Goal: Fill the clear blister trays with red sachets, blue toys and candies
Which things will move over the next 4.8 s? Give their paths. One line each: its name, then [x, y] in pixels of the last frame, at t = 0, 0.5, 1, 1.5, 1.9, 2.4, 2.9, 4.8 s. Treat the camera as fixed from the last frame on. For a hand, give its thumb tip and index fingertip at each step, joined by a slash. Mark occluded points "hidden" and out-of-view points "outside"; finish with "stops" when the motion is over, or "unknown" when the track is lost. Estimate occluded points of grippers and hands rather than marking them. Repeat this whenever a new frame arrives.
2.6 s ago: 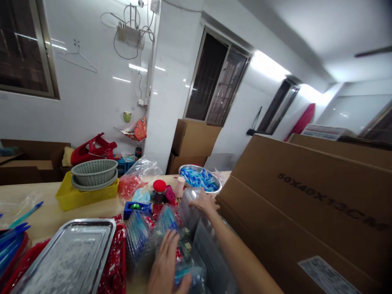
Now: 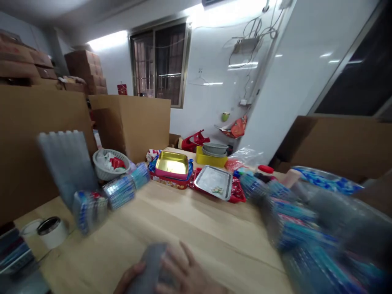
stack of clear blister trays: [153, 268] outside outside outside outside outside outside [114, 271]
clear blister tray: hidden hidden hidden hidden [158, 247] [155, 197] stops
left hand: [132, 274]/[138, 253] outside/[78, 290] outside outside outside outside outside [127, 280]/[131, 271]
right hand: outside/[158, 280] outside outside outside [174, 252]/[176, 256] outside outside [138, 239]/[143, 243]

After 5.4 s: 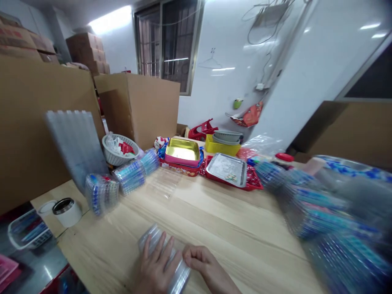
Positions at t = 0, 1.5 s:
left hand: [175, 264]/[179, 252] outside/[187, 255]
right hand: [184, 260]/[191, 267] [192, 265]/[198, 274]

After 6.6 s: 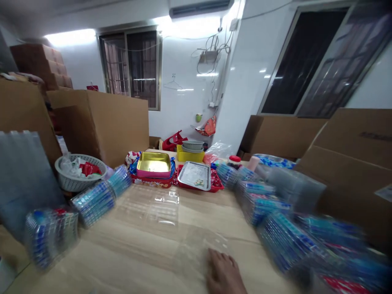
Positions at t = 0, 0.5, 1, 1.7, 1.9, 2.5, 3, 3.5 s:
clear blister tray: [201, 252] [189, 212] stops
clear blister tray: hidden hidden hidden outside [190, 283] [192, 269] stops
right hand: [214, 277]/[205, 251] [204, 219]/[194, 210] outside outside [212, 285]/[214, 289] outside outside outside

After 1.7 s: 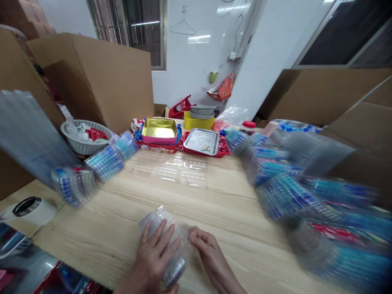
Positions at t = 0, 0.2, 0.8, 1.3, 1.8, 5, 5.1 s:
stack of clear blister trays: [163, 246] [162, 248] [155, 252] [140, 255] [126, 257] hidden hidden
clear blister tray: [175, 233] [192, 221] [221, 177] stops
left hand: [169, 272]/[180, 240] [166, 274]/[180, 240] [167, 277]/[172, 244] [142, 265]/[157, 257] [132, 270]/[146, 262] unknown
right hand: [190, 236]/[194, 245] [210, 223]/[211, 226] [177, 261]/[183, 269] [176, 244]/[180, 255] [180, 237]/[183, 244] unknown

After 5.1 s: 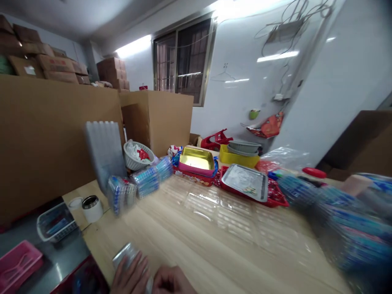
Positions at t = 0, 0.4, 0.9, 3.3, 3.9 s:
stack of clear blister trays: hidden [125, 269] [125, 269] outside outside
clear blister tray: hidden [130, 251] [151, 236] [165, 240] [165, 240]

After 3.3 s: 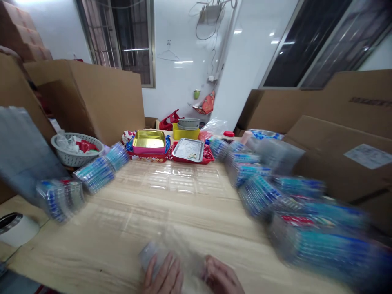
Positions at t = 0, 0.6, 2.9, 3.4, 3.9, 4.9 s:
stack of clear blister trays: [157, 265] [172, 271] [89, 272] [82, 267] [74, 262] outside
clear blister tray: [104, 222] [104, 222] [104, 222] [121, 197] [125, 197] [125, 197]
clear blister tray: [146, 224] [146, 224] [155, 210] [155, 200] stops
left hand: [175, 276]/[181, 272] [180, 276]/[191, 263] [97, 273]/[115, 258] unknown

